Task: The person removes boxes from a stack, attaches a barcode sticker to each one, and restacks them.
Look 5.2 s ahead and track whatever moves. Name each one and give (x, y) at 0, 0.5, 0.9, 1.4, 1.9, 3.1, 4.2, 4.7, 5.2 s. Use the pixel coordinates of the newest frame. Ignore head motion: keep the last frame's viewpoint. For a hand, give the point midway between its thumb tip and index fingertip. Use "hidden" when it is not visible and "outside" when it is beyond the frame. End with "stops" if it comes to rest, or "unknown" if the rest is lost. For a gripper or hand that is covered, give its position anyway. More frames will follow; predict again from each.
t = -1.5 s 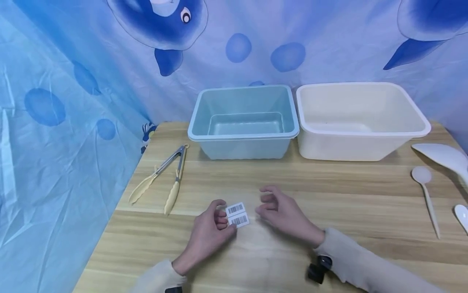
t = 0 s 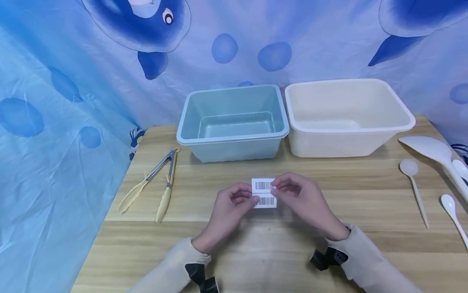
white barcode sticker: (263, 186) (271, 179) (271, 186) (272, 190) (277, 184) (289, 173) (266, 185) (268, 180) (246, 168)
white barcode sticker: (265, 201) (276, 196) (279, 199) (277, 201) (278, 198) (274, 206) stops
light blue sticker backing sheet: (264, 193) (273, 188) (277, 194) (276, 196) (277, 192) (273, 198) stops
left hand: (254, 198) (264, 192) (270, 193) (271, 194) (269, 193) (261, 198) (259, 186) (256, 182) (234, 169)
right hand: (269, 191) (272, 186) (271, 190) (270, 191) (280, 182) (295, 168) (264, 192) (275, 181) (251, 170)

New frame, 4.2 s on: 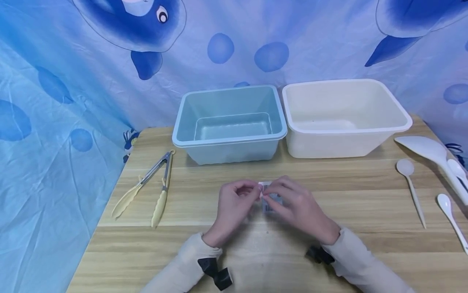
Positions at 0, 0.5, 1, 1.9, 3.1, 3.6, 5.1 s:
white barcode sticker: (265, 188) (267, 183) (244, 171) (232, 156) (230, 153) hidden (231, 151)
left hand: (258, 189) (254, 185) (232, 172) (221, 161) (220, 159) (226, 158) (257, 207)
right hand: (263, 196) (274, 183) (249, 172) (234, 163) (235, 160) (230, 159) (278, 203)

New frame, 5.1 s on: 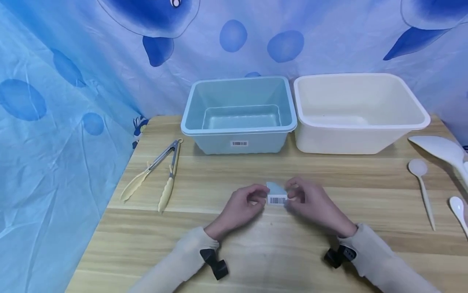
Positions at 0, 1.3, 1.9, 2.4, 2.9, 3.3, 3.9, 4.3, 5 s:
white barcode sticker: (277, 199) (277, 196) (275, 198) (276, 199) (276, 198) (280, 197) (284, 199) (285, 197) (288, 195)
light blue sticker backing sheet: (276, 193) (279, 195) (277, 196) (276, 195) (274, 194) (272, 191) (263, 194) stops
left hand: (262, 199) (272, 196) (272, 196) (272, 197) (272, 198) (267, 198) (264, 196) (270, 192) (279, 193)
right hand: (283, 197) (274, 196) (273, 195) (274, 196) (276, 199) (279, 200) (283, 201) (284, 199) (290, 194)

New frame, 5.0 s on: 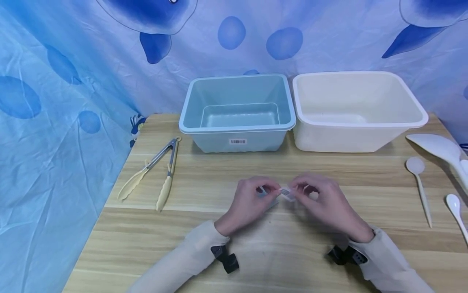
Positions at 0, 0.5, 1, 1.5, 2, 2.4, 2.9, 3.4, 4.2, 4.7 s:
white barcode sticker: (287, 194) (293, 178) (328, 174) (351, 154) (347, 143) (345, 142) stops
left hand: (278, 192) (281, 179) (317, 173) (335, 163) (336, 153) (334, 151) (333, 151) (340, 151) (339, 149) unknown
right hand: (289, 192) (305, 185) (338, 181) (359, 158) (353, 148) (352, 147) (352, 149) (343, 147) (342, 148) unknown

